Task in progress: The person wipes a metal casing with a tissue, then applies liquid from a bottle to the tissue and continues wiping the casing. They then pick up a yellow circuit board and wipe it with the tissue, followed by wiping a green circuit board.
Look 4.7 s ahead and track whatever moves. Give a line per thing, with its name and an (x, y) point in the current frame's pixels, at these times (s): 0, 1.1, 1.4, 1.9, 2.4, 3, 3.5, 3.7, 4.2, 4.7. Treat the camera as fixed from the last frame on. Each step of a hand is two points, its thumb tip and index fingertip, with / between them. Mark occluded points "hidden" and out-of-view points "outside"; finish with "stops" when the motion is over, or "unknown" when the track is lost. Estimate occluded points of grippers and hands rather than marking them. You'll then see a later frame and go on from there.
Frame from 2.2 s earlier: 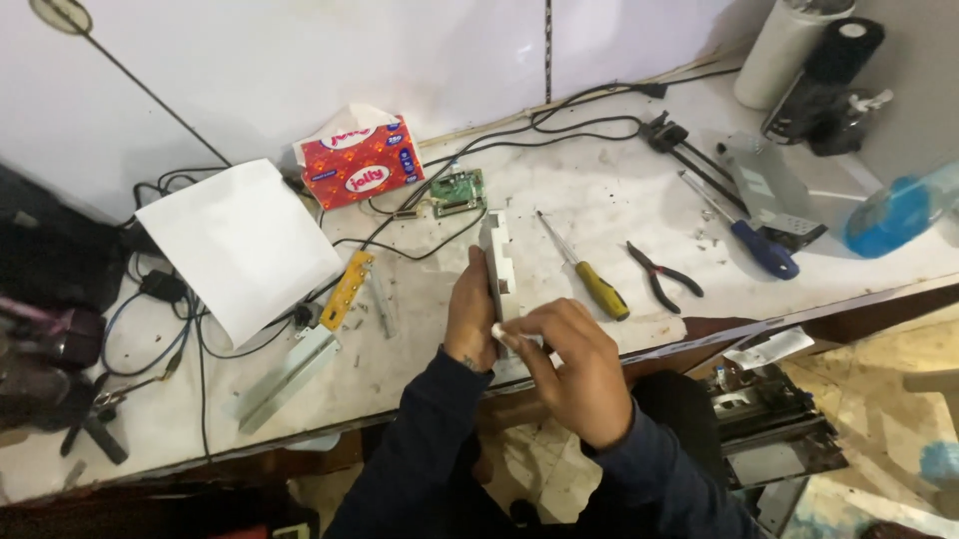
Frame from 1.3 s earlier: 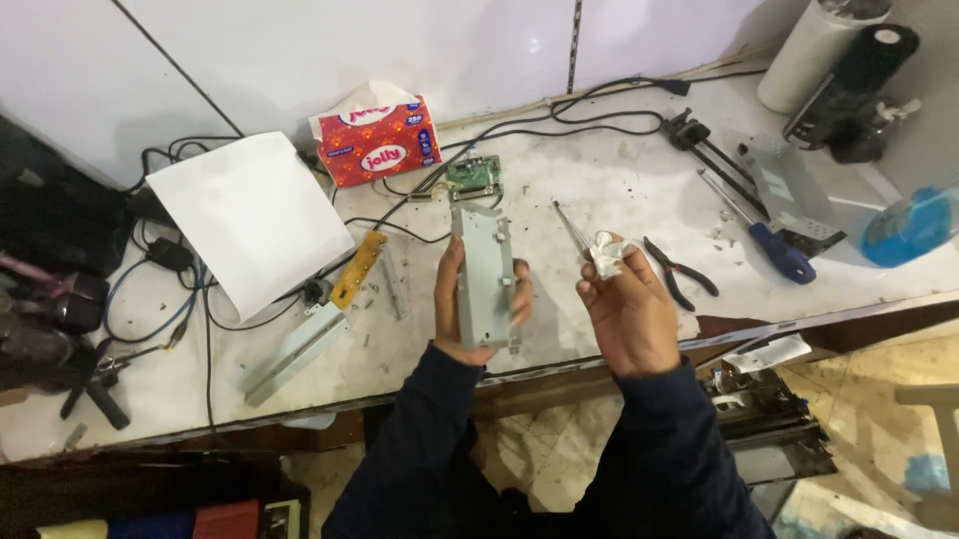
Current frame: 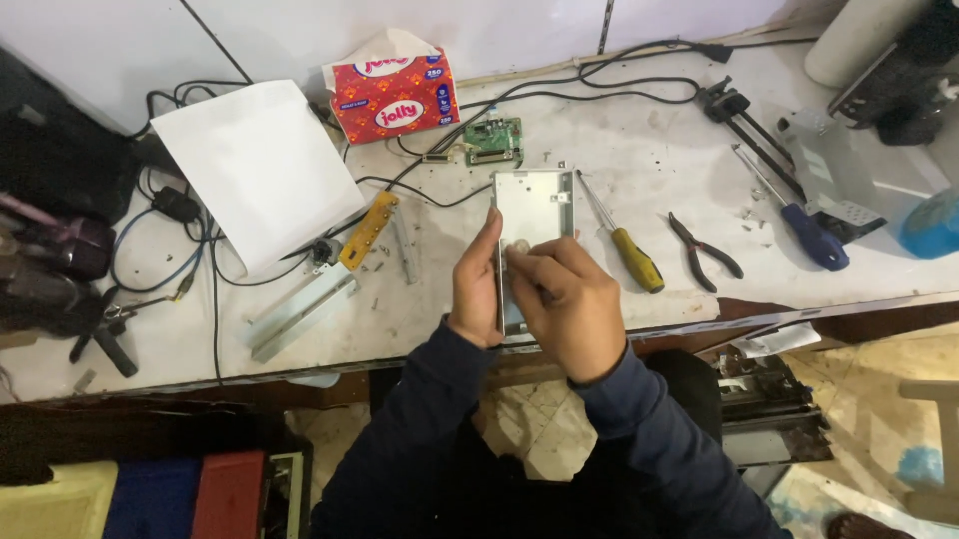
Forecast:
grey metal casing tray: (533, 240) (469, 238) (499, 204) (602, 91) (669, 45) (653, 70) (647, 76) stops
small soiled tissue wad: (518, 250) (623, 310) (579, 271) (573, 269) hidden hidden (560, 269) (574, 277) (591, 287) (591, 240)
left hand: (482, 199)/(520, 225) (429, 204)/(456, 186) (485, 177)/(481, 168) (590, 64)/(576, 69) (640, 46)/(646, 50) (638, 47)/(645, 76) unknown
right hand: (515, 268)/(509, 263) (629, 315)/(627, 298) (592, 275)/(586, 268) (582, 275)/(572, 265) (594, 293)/(579, 251) (583, 295)/(575, 279) (576, 271)/(572, 261) (585, 279)/(585, 263) (598, 298)/(594, 273) (595, 256)/(595, 242)

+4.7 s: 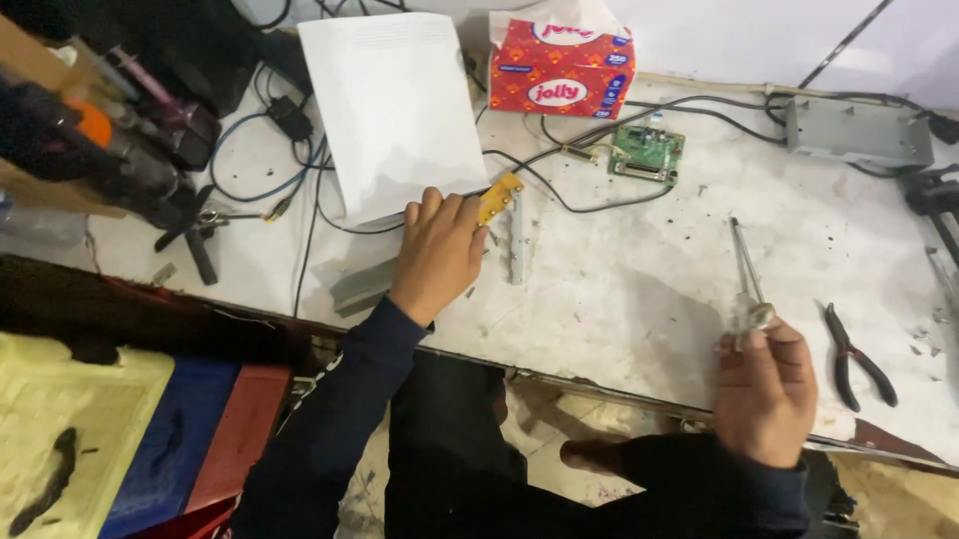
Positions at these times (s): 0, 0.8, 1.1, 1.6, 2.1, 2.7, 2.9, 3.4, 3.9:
small soiled tissue wad: (754, 319) (707, 329) (724, 329) (694, 302) (674, 282) (712, 287) (700, 277) (692, 283) (683, 280)
yellow circuit board strip: (491, 201) (493, 161) (597, 236) (646, 283) (646, 276) (645, 282) (653, 288) (653, 283) (652, 279)
left hand: (484, 229)/(476, 209) (487, 185)/(483, 189) (604, 248)/(600, 230) (648, 275)/(674, 280) (647, 279)/(667, 300) (650, 277)/(675, 292) (659, 282)/(683, 298) (659, 287)/(680, 300) (660, 286)/(681, 288)
right hand: (752, 338)/(759, 324) (722, 341)/(725, 335) (727, 339)/(735, 329) (700, 306)/(709, 301) (676, 288)/(681, 290) (709, 289)/(722, 288) (702, 286)/(712, 284) (700, 286)/(701, 287) (686, 290)/(698, 287)

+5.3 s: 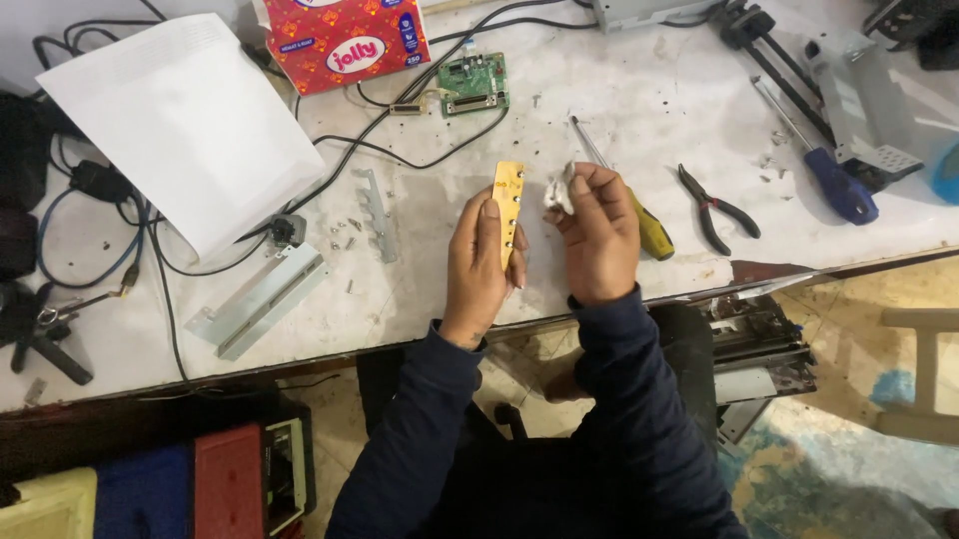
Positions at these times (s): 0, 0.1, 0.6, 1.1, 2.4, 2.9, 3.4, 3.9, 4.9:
small soiled tissue wad: (559, 190) (559, 194) (569, 171) (557, 205) (543, 145) (540, 163) (537, 181) (534, 200) hidden
yellow circuit board strip: (506, 213) (508, 212) (512, 185) (318, 255) (177, 422) (226, 395) (257, 386) (262, 380) (242, 382)
left hand: (488, 209)/(510, 188) (488, 207)/(500, 177) (507, 193)/(516, 175) (312, 256)/(315, 222) (161, 422)/(191, 405) (207, 401)/(238, 376) (237, 389)/(274, 373) (246, 381)/(281, 378) (227, 380)/(266, 375)
right hand: (577, 180)/(572, 174) (574, 182)/(568, 178) (565, 168)/(570, 155) (560, 206)/(567, 203) (547, 148)/(547, 142) (449, 204)/(444, 207) (452, 344)/(447, 336) (535, 201)/(546, 201) (541, 132)/(528, 129)

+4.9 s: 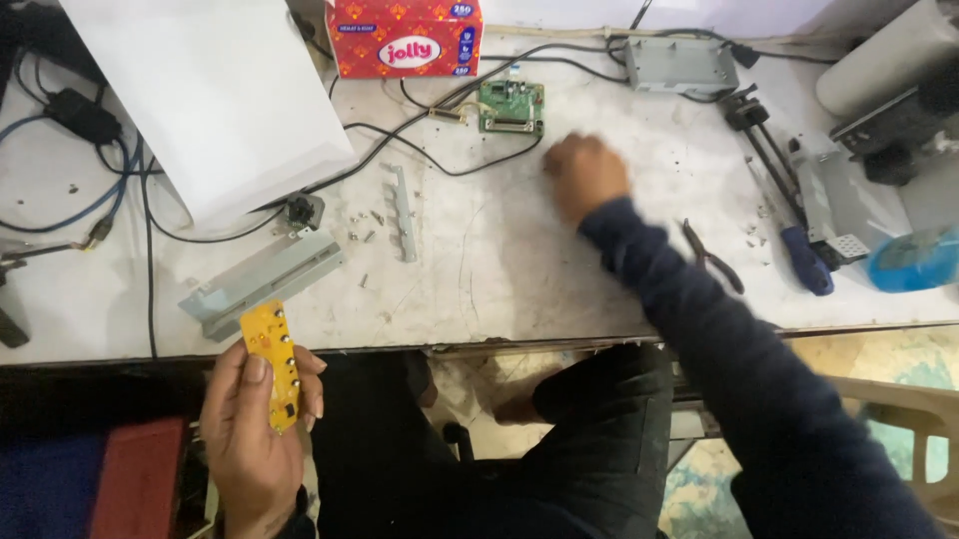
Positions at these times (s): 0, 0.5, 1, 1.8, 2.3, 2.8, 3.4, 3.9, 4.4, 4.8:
yellow circuit board strip: (273, 364) (319, 381) (356, 369) (402, 381) (386, 372) (366, 330) (474, 256) (577, 235) (583, 257) (583, 257)
yellow-handled screwdriver: (650, 256) (650, 256) (651, 227) (656, 214) stops
left hand: (258, 360)/(297, 360) (297, 373)/(335, 370) (328, 362)/(362, 361) (371, 370)/(404, 363) (354, 357)/(379, 366) (365, 343)/(350, 324) (453, 275)/(458, 255) (560, 237)/(549, 238) outside outside
right hand: (568, 169)/(555, 164) (495, 299)/(465, 312) (651, 239)/(654, 239) (528, 344)/(532, 314) (617, 362)/(605, 360) outside outside/(865, 21) (668, 266)/(671, 253) (623, 280)/(649, 237) (623, 279)/(646, 247)

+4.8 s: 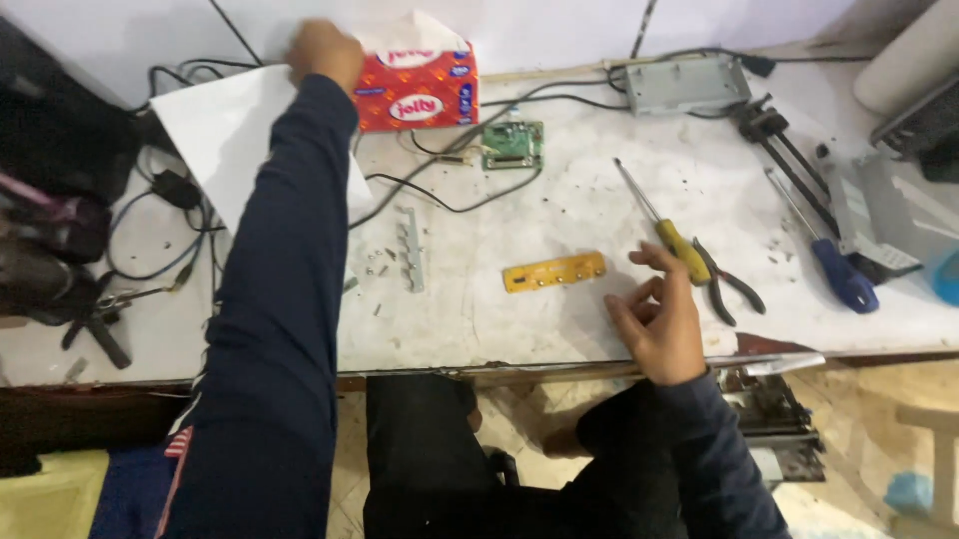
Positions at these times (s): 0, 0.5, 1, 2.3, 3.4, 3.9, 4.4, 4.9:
clean white tissue: (393, 33) (394, 38) (552, 267) (584, 357) (596, 350) (597, 364) (558, 371) (610, 385)
spray bottle of blue liquid: (947, 279) (947, 279) (947, 279) (835, 453) (656, 440) (796, 420) outside outside
left hand: (349, 46)/(342, 42) (469, 95)/(480, 55) (572, 266)/(560, 250) (578, 367)/(588, 337) (575, 360)/(589, 325) (583, 374)/(594, 342) (562, 379)/(567, 363) (605, 392)/(595, 368)
right hand: (616, 298)/(635, 265) (653, 284)/(655, 288) (550, 320)/(546, 299) (870, 460)/(818, 437) (635, 413)/(633, 392) (894, 409)/(833, 353) outside (652, 398)/(649, 366)

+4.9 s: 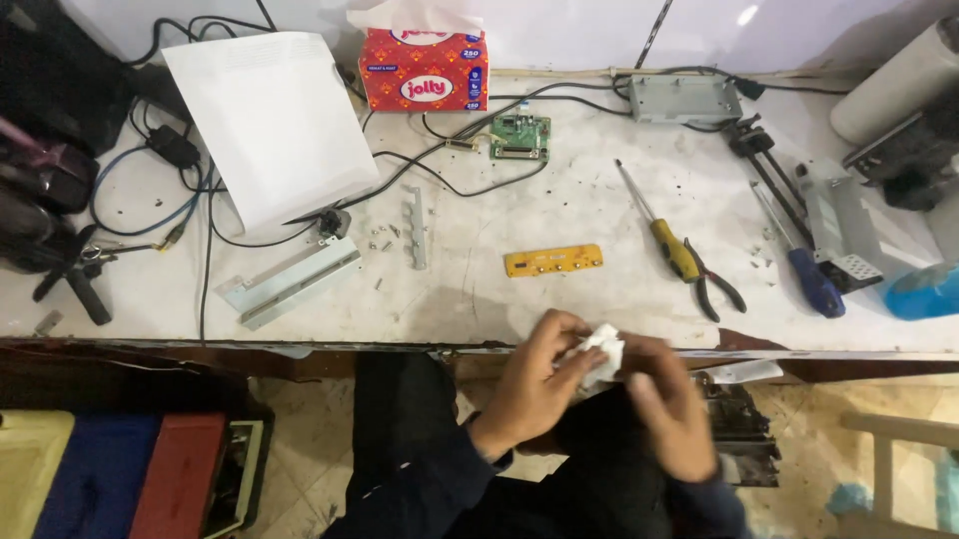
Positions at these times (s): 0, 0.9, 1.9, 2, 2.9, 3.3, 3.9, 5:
yellow circuit board strip: (553, 260) (563, 265) (535, 231) (537, 230) (529, 207) (533, 223) (546, 224) (543, 225)
clean white tissue: (601, 353) (638, 264) (595, 264) (571, 257) (530, 219) (591, 243) (586, 212) (581, 198)
left hand: (597, 358)/(588, 337) (552, 276)/(531, 259) (509, 224)/(548, 221) (513, 225)/(544, 215) (513, 221)/(537, 205) (522, 221)/(540, 205) (542, 227)/(558, 220) (538, 232)/(556, 222)
right hand: (636, 372)/(634, 344) (646, 265)/(653, 260) (591, 263)/(618, 243) (567, 256)/(579, 244) (531, 240)/(530, 231) (600, 244)/(596, 238) (583, 218)/(594, 207) (584, 202)/(589, 190)

